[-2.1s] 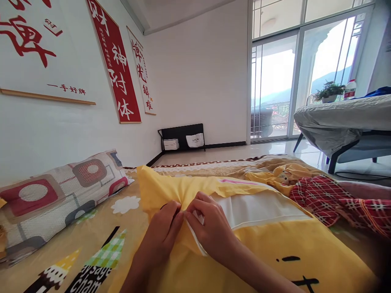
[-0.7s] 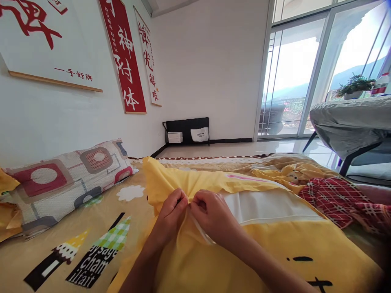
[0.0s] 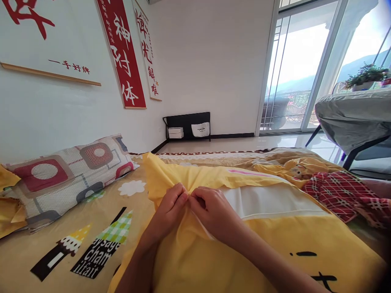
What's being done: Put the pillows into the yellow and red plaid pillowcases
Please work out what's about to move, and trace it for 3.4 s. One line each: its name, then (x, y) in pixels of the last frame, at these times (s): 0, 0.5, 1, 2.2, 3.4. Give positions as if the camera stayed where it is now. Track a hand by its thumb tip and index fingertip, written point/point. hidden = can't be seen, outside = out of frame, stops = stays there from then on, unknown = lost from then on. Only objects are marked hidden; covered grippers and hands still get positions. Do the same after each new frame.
pillow in yellow pillowcase: (244, 228) (243, 231) (238, 228) (236, 227) (233, 226)
right hand: (192, 198)/(202, 210) (193, 199)/(205, 209) (213, 194)/(225, 205) (221, 196)/(234, 207) (280, 201)/(298, 214)

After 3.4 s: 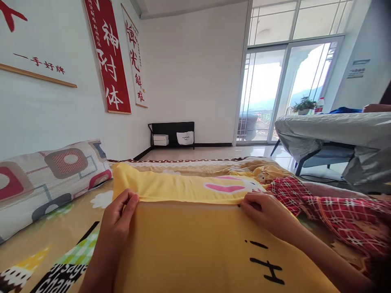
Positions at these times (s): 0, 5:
left hand: (139, 194)/(133, 210) (147, 186)/(145, 181)

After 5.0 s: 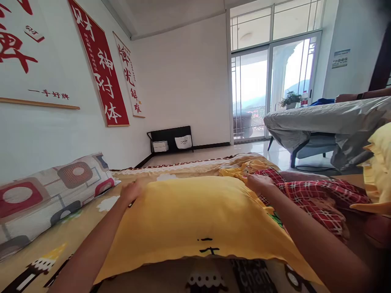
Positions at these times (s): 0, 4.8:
pillow in yellow pillowcase: (195, 218) (194, 163)
red plaid pillowcase: (312, 202) (282, 188)
left hand: (142, 188)/(140, 184) (154, 204)/(158, 205)

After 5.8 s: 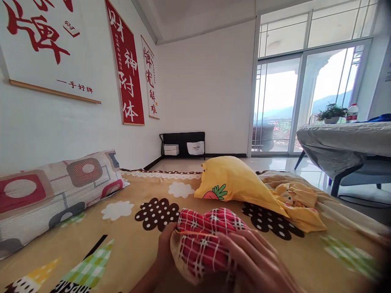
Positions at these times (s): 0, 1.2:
red plaid pillowcase: (211, 240) (218, 220)
right hand: (234, 257)/(216, 236) (301, 216)/(288, 203)

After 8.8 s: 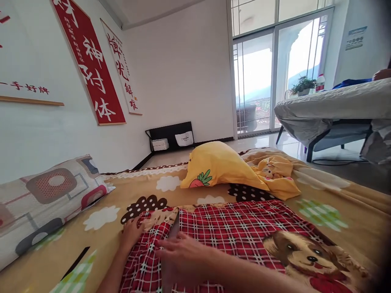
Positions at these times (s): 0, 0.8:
red plaid pillowcase: (235, 244) (236, 255)
right hand: (166, 276)/(160, 258) (165, 288)/(165, 272)

